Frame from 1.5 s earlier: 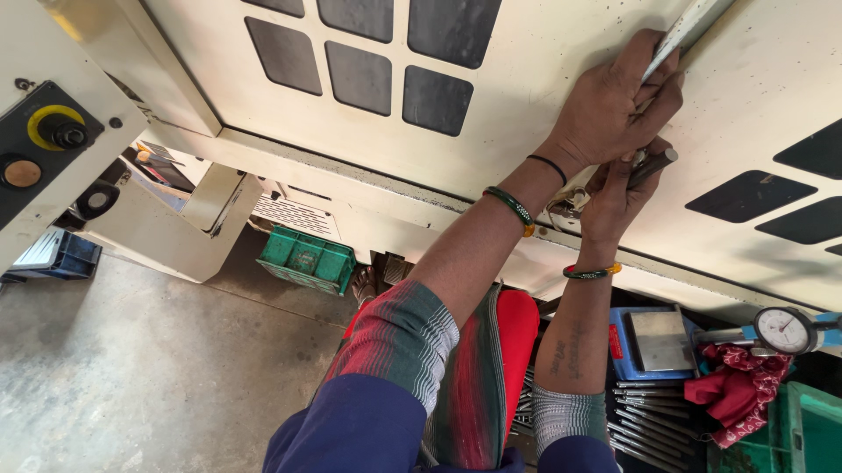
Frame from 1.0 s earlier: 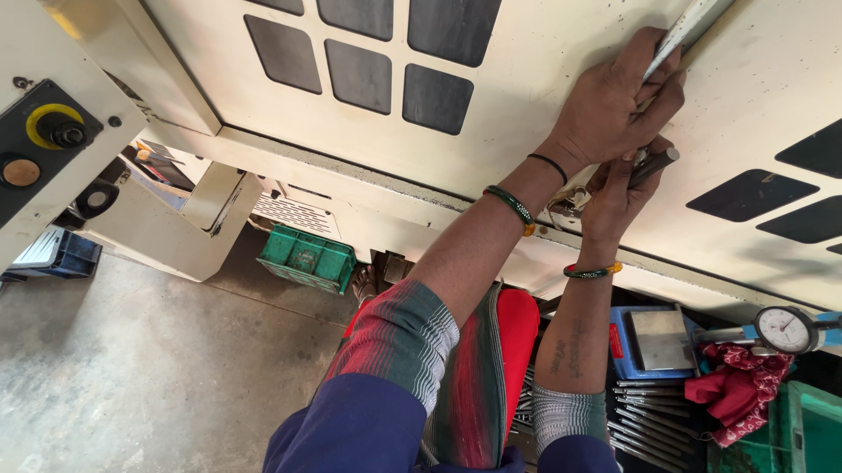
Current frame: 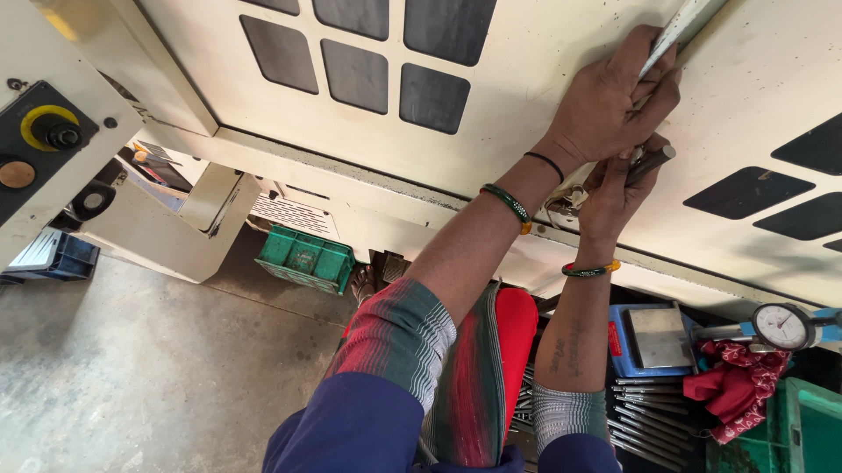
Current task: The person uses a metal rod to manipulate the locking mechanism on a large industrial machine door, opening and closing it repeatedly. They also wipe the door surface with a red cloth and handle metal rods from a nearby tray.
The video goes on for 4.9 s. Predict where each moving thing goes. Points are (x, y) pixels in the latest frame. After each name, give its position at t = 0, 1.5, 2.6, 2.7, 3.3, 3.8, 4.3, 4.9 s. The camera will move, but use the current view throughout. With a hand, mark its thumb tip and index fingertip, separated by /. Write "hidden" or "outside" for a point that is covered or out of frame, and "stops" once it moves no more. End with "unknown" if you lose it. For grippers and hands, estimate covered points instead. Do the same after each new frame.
cream sliding machine door with windows: (434, 99) (435, 98) (380, 86) (378, 89) (349, 80) (227, 25) outside (26, 9)
dark metal rod: (646, 163) (646, 165) (653, 168) (650, 177) (545, 160) (457, 51) (415, 13) outside
left hand: (676, 83)/(662, 60) (677, 85)/(663, 67) (594, 46)/(583, 42) (594, 49)/(581, 44) (549, 49)/(534, 33) outside outside outside
right hand: (628, 147)/(636, 130) (627, 148)/(635, 133) (636, 147)/(641, 135) (631, 151)/(640, 137) (550, 159)/(538, 152) (468, 36)/(467, 35) outside outside

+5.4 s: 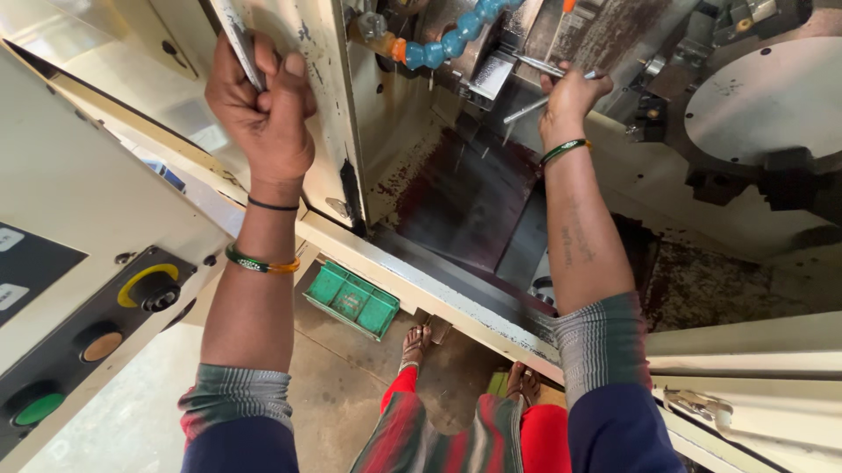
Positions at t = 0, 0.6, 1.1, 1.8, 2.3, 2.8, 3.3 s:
cream sliding machine door with windows: (171, 92) (184, 93) (182, 98) (199, 73) (326, 121) (358, 142) (476, 205)
dark metal rod: (550, 68) (530, 59) (522, 63) (529, 62) (529, 62) hidden hidden
shiny machined metal rod: (529, 109) (495, 120) (496, 143) (482, 167) hidden hidden hidden
left hand: (291, 58)/(272, 72) (299, 58)/(280, 73) (294, 64)/(275, 79) (293, 47)/(272, 61) (375, 76)/(369, 106) (541, 246)/(522, 249) (793, 422)/(767, 406)
right hand: (569, 69)/(596, 67) (531, 70)/(559, 61) (517, 96)/(549, 71) (467, 130)/(475, 104) (244, 324)/(214, 291) (88, 466)/outside (283, 420)/(277, 394)

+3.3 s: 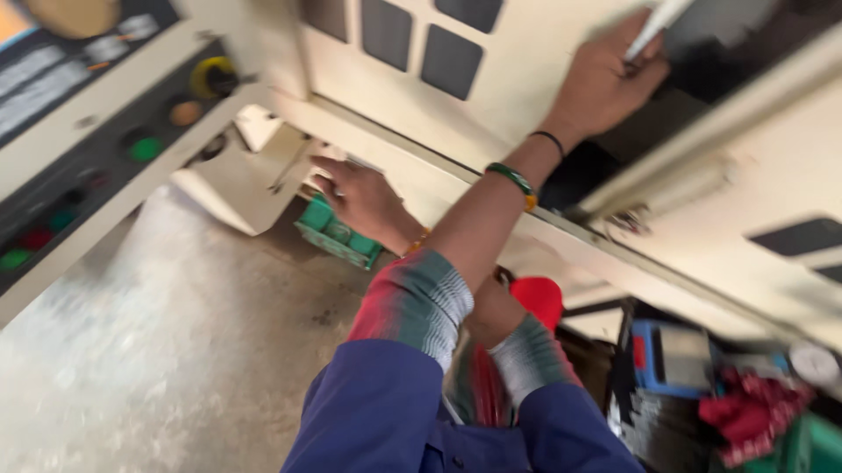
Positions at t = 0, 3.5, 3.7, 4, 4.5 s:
cream sliding machine door with windows: (450, 62) (498, 91) stops
right hand: (320, 181)/(314, 157) (728, 361)/(746, 368) (728, 361)/(746, 368) (730, 359)/(747, 366) (734, 357)/(761, 369)

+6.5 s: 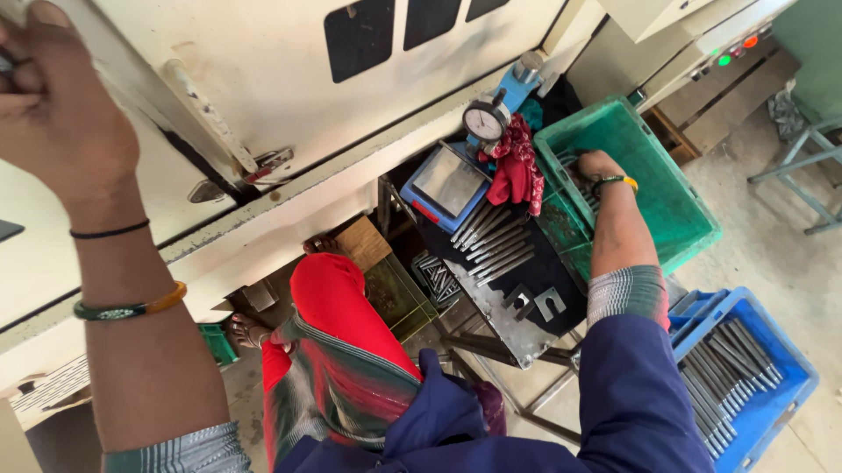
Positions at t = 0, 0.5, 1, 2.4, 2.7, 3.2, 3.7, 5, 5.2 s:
red patterned cloth: (514, 164) (514, 164) (514, 164) (310, 293) (350, 297) (309, 319) (252, 344) (563, 106) (547, 97)
left hand: (47, 33)/(57, 92) (39, 35)/(48, 76) (58, 48)/(22, 52) (283, 361)/(312, 307) (323, 406)/(362, 326) (299, 419)/(256, 347) (214, 377)/(226, 361) (312, 343)/(306, 313) (301, 340)/(300, 319)
right hand: (578, 160)/(564, 157) (575, 151)/(570, 146) (511, 155)/(521, 119) (293, 390)/(283, 333) (344, 310)/(331, 321) (291, 400)/(284, 324) (231, 467)/(210, 405) (539, 143)/(581, 118) (532, 125)/(557, 94)

